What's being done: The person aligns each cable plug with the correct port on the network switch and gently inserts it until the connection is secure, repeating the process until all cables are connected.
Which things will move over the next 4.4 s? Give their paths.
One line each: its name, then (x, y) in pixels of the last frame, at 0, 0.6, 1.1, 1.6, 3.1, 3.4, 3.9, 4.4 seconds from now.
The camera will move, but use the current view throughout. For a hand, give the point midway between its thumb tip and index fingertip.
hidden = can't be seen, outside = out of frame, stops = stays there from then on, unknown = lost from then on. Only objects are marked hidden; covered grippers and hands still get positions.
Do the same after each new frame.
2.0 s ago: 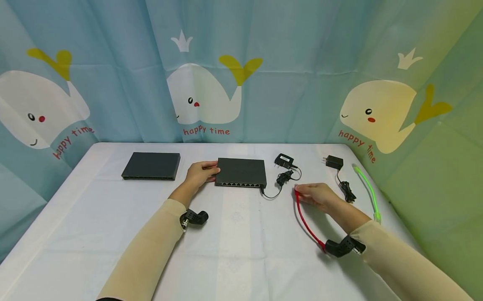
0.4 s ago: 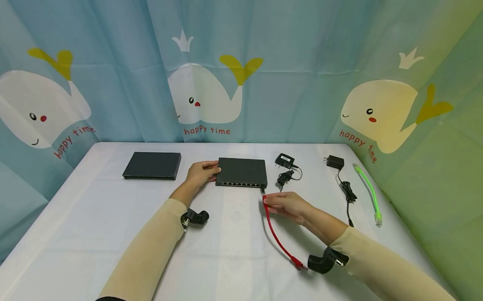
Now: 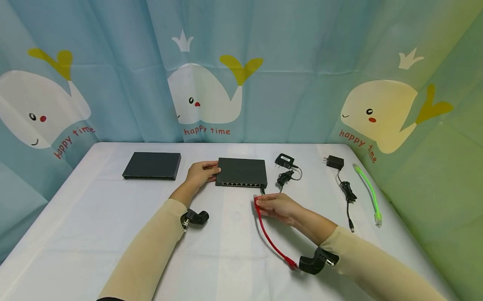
red Ethernet cable: (267, 237) (255, 234) (247, 231) (244, 226) stops
right hand: (264, 202) (255, 199) (251, 196) (248, 192) stops

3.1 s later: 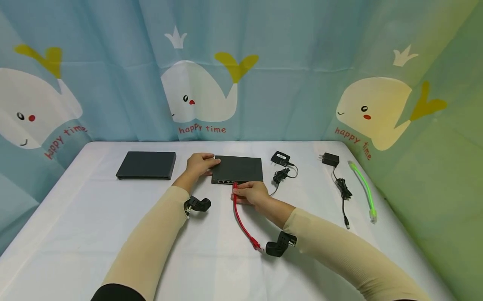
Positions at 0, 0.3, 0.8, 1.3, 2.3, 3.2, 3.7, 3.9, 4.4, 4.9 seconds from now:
right hand: (244, 189) (243, 189) (244, 189) (244, 188) (245, 189) (271, 158) (297, 149) (299, 152) (296, 157) (295, 158)

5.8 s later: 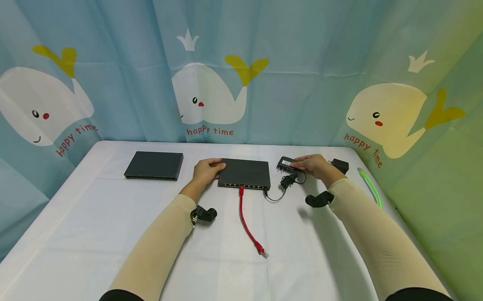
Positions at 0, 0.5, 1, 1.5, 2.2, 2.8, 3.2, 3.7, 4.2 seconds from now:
black power adapter with white label and cord: (288, 164) (284, 161) (276, 159) (264, 159) (245, 160) (236, 162) stops
right hand: (302, 162) (299, 159) (291, 157) (280, 157) (259, 158) (250, 159) stops

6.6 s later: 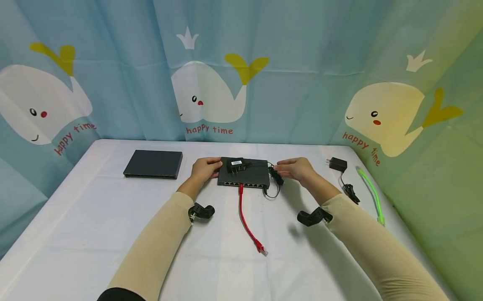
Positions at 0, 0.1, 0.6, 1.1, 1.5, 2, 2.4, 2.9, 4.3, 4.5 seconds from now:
red Ethernet cable: (243, 221) (243, 221) (243, 221) (243, 221) (243, 221) (243, 221) (243, 221) (239, 218) (214, 205) (210, 204)
black network switch: (244, 173) (244, 173) (244, 173) (244, 174) (244, 174) (244, 173) (244, 173) (239, 170) (216, 162) (212, 161)
black power adapter with white label and cord: (235, 164) (235, 164) (235, 164) (235, 164) (235, 164) (235, 164) (235, 164) (230, 162) (208, 153) (204, 152)
plain black network switch: (153, 164) (153, 164) (153, 164) (153, 164) (153, 164) (153, 164) (153, 164) (152, 168) (151, 194) (150, 194)
left hand: (231, 160) (231, 160) (231, 160) (231, 160) (216, 153) unknown
right hand: (286, 165) (283, 167) (278, 174) (277, 175) (277, 175) (277, 175) (277, 175) (271, 173) (248, 164) (244, 163)

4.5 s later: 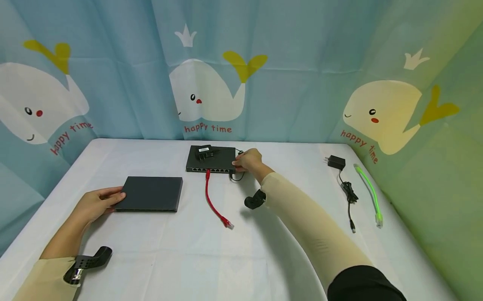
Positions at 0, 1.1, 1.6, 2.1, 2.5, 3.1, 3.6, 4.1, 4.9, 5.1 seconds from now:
red Ethernet cable: (210, 203) (188, 175) stops
black network switch: (211, 160) (194, 157) stops
black power adapter with white label and cord: (203, 151) (185, 149) stops
right hand: (243, 162) (226, 159) (223, 158) (216, 163) (191, 186) (185, 194) (185, 195) (185, 194) (191, 194) (193, 194)

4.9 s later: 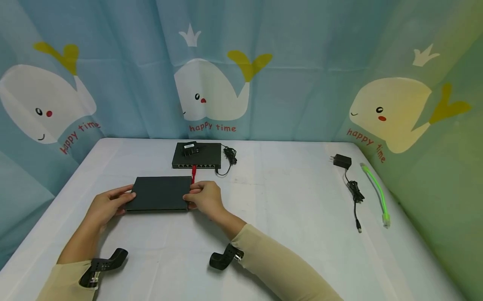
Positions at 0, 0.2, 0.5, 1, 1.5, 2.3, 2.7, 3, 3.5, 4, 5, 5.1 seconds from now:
plain black network switch: (159, 194) (160, 194) (168, 193) (194, 191) (216, 192) (247, 189) (259, 189) (263, 188) stops
left hand: (143, 189) (144, 189) (151, 189) (177, 186) (199, 188) (230, 184) (243, 184) (247, 183) (248, 182) (248, 181) stops
right hand: (195, 193) (197, 193) (206, 192) (230, 192) (253, 192) (284, 191) (294, 191) (298, 190) (297, 189) (296, 189) (297, 184) (297, 182)

